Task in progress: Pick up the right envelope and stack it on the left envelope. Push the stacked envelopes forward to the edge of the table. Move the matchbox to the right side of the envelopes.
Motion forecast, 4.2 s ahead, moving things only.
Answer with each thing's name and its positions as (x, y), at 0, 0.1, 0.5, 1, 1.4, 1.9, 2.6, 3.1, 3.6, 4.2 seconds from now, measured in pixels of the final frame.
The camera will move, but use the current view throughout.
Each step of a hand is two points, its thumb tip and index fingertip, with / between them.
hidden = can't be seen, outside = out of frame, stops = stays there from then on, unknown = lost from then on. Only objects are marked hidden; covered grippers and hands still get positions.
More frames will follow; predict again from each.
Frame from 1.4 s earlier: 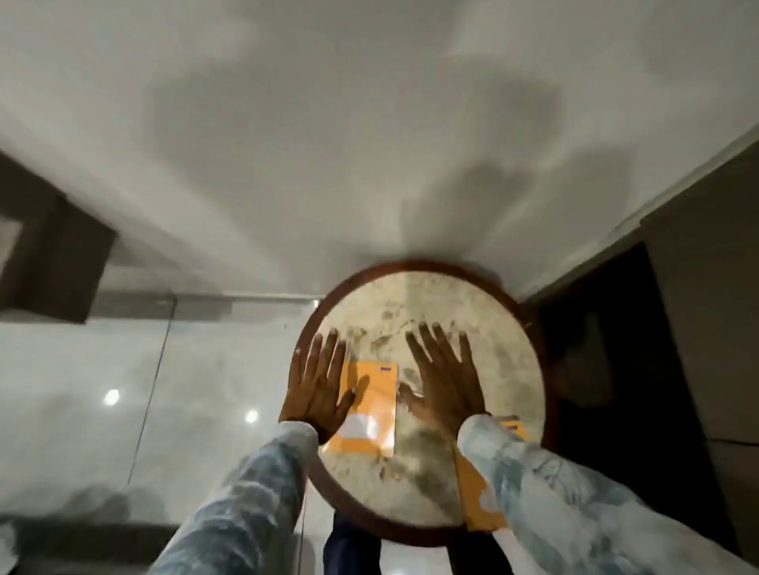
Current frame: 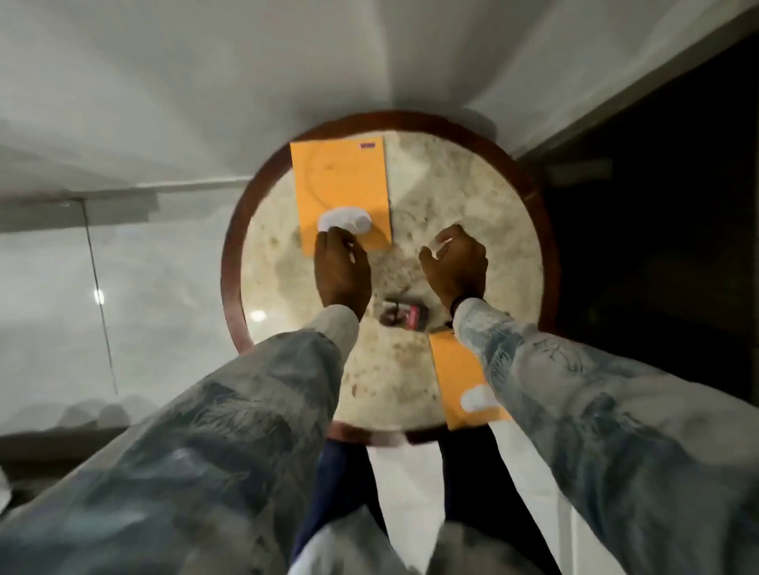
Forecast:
orange envelope with white label: (342, 196) (338, 190) (338, 190) (338, 190) (338, 190) (347, 145) hidden hidden hidden hidden
orange envelope with white label: (467, 378) (467, 378) (476, 367) (420, 250) (343, 201) (346, 166) (340, 193) stops
small red and black matchbox: (403, 314) (403, 314) (403, 314) (403, 314) (403, 314) (403, 314) (403, 314) (400, 312) (430, 187) (425, 165)
left hand: (351, 248)/(349, 248) (393, 296)/(392, 296) (454, 375)/(434, 376) (388, 246)/(372, 245) (318, 199)/(289, 191) (313, 178)/(294, 154) (315, 198)/(300, 202) (361, 194)/(340, 156) stops
right hand: (422, 251)/(435, 247) (456, 294)/(471, 286) (493, 377)/(522, 372) (441, 260)/(459, 260) (372, 207)/(388, 209) (376, 152)/(384, 122) (361, 179)/(387, 194) (394, 320)/(405, 285) (413, 194)/(438, 192) (405, 176)/(440, 152)

